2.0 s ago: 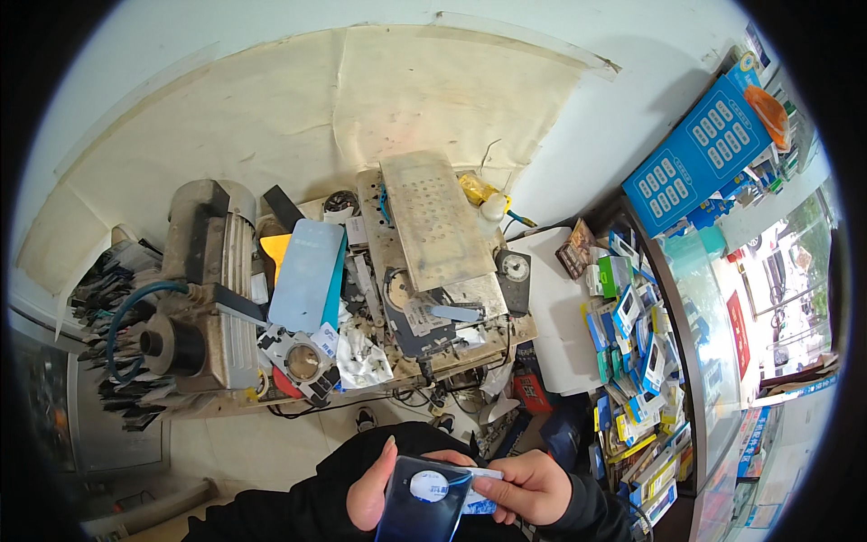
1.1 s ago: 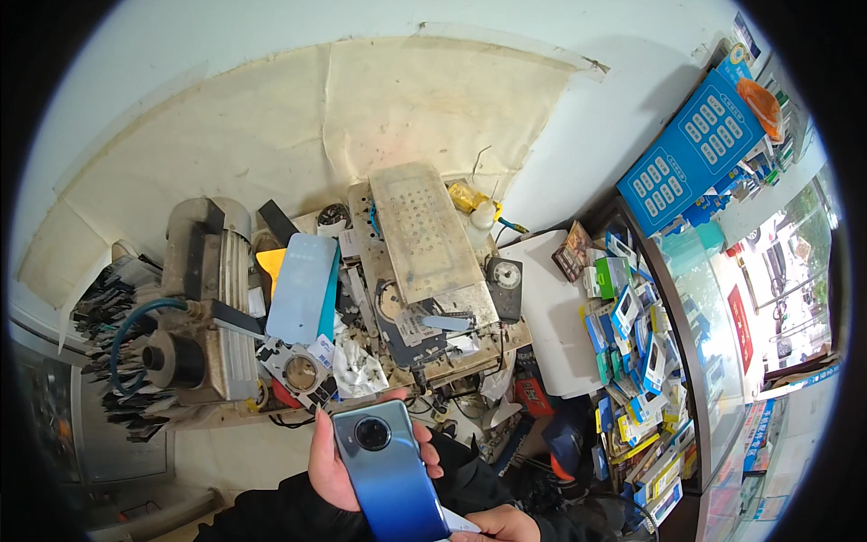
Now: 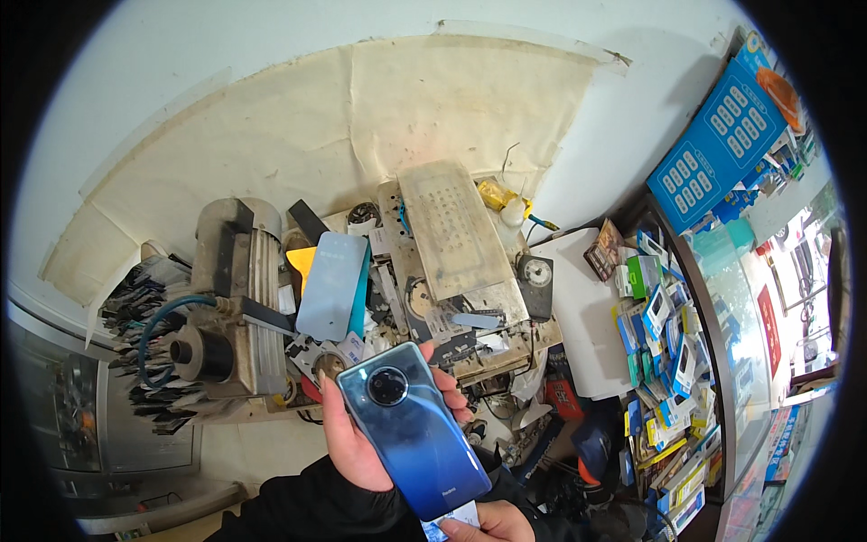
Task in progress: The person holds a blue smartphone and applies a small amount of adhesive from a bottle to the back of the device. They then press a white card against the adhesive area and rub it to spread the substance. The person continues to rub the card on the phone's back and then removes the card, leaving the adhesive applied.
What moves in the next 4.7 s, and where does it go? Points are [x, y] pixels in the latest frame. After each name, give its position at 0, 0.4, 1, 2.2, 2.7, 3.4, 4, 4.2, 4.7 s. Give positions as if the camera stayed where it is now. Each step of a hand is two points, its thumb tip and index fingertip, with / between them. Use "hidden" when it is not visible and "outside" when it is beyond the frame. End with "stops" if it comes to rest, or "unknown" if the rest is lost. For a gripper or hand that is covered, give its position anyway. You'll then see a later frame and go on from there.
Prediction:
blue smartphone: [415, 432] [402, 426] [400, 422] [408, 436] [414, 444] [422, 448] [425, 452] [399, 455] [246, 480]
white and blue plastic card: [451, 520] [445, 511] [458, 487] [467, 493] [461, 503] [439, 506] [429, 508] [421, 509] [414, 443]
left hand: [311, 372]/[423, 343] [296, 387]/[392, 339] [296, 426]/[367, 347] [302, 412]/[365, 376] [310, 413]/[378, 383] [322, 419]/[389, 387] [325, 423]/[393, 393] [291, 424]/[358, 393] [155, 462]/[200, 422]
right hand: [448, 526]/outside [439, 515]/[433, 533] [439, 495]/[432, 521] [442, 495]/[434, 522] [436, 498]/[435, 536] [424, 499]/[435, 541] [413, 500]/outside [409, 510]/[410, 532] [407, 479]/[405, 478]

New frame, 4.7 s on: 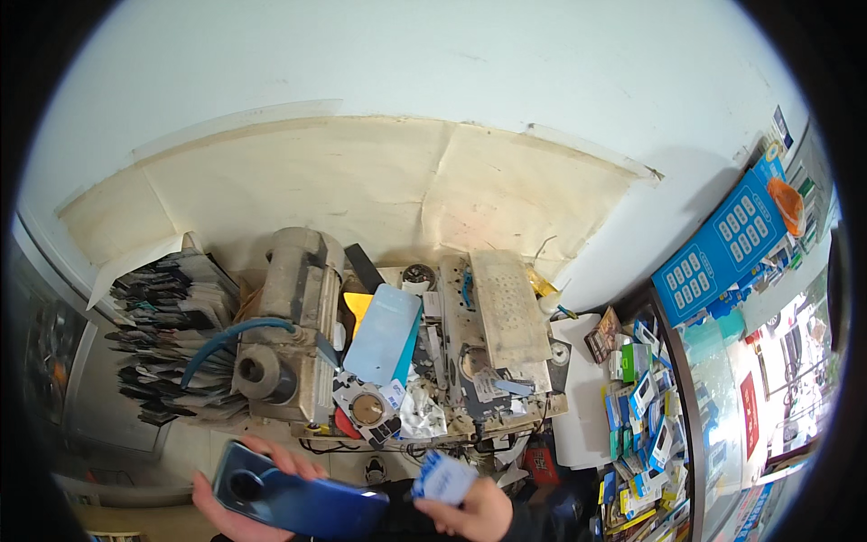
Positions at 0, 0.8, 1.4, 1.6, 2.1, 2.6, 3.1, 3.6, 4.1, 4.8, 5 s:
blue smartphone: [299, 500] [434, 537] [470, 541] [469, 541] [495, 484] [453, 492] [477, 496] [478, 492] [486, 471] [494, 469] [495, 472]
white and blue plastic card: [443, 481] [397, 340] stops
left hand: [190, 469]/[258, 439] [404, 449]/[487, 486] [454, 454]/[516, 501] [455, 452]/[519, 502] outside/[502, 478] [497, 495]/[466, 440] [490, 530]/[471, 455] [490, 516]/[477, 447] [464, 474]/[494, 433] [492, 479]/[501, 440] [497, 484]/[504, 442]
right hand: [431, 512]/[427, 511] [482, 525]/[460, 494] [515, 537]/[498, 500] [513, 534]/[495, 498] [549, 494]/[553, 456] [511, 511]/[520, 473] [535, 522]/[554, 460] [553, 519]/[555, 470] [561, 494]/[559, 457] [571, 491]/[564, 458] [572, 495]/[567, 461]

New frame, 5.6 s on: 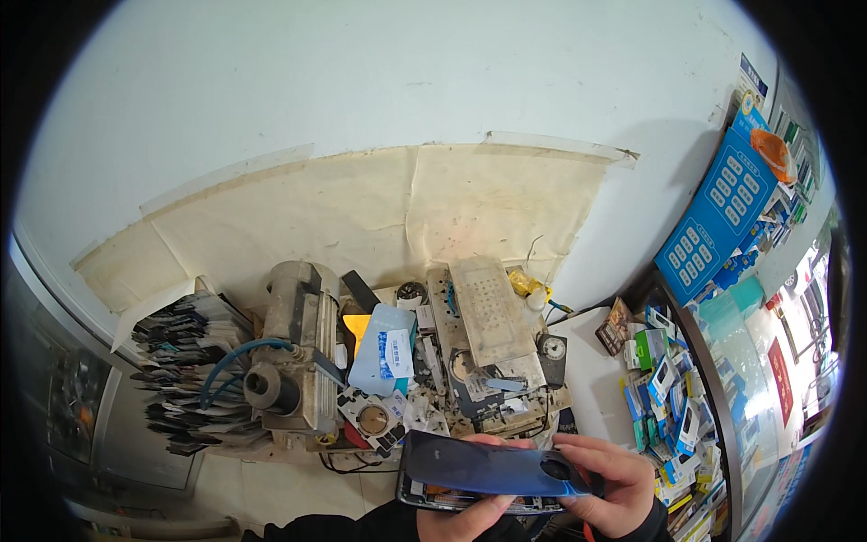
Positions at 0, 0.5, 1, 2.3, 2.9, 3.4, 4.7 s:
blue smartphone: [488, 474] [492, 480] [494, 481] [500, 497] [506, 499] [513, 499] [519, 499]
left hand: [503, 493]/[499, 440] [513, 506]/[507, 447] [516, 507]/[512, 449] [523, 520]/[528, 461] [519, 526]/[527, 461] [531, 524]/[527, 459] [532, 535]/[541, 461]
right hand: [574, 491]/[563, 454] [580, 497]/[567, 472] [582, 490]/[569, 469] [590, 494]/[583, 472] [581, 495]/[576, 471] [585, 486]/[586, 464] [628, 455]/[616, 445]

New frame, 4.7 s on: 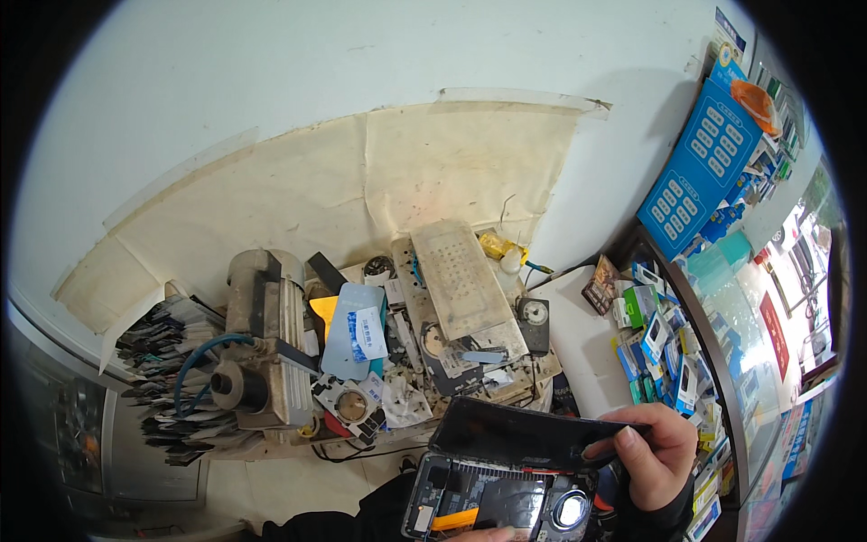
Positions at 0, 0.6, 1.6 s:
right hand: [623, 432]/[610, 420] [629, 427]/[615, 412] [616, 446]/[638, 389]

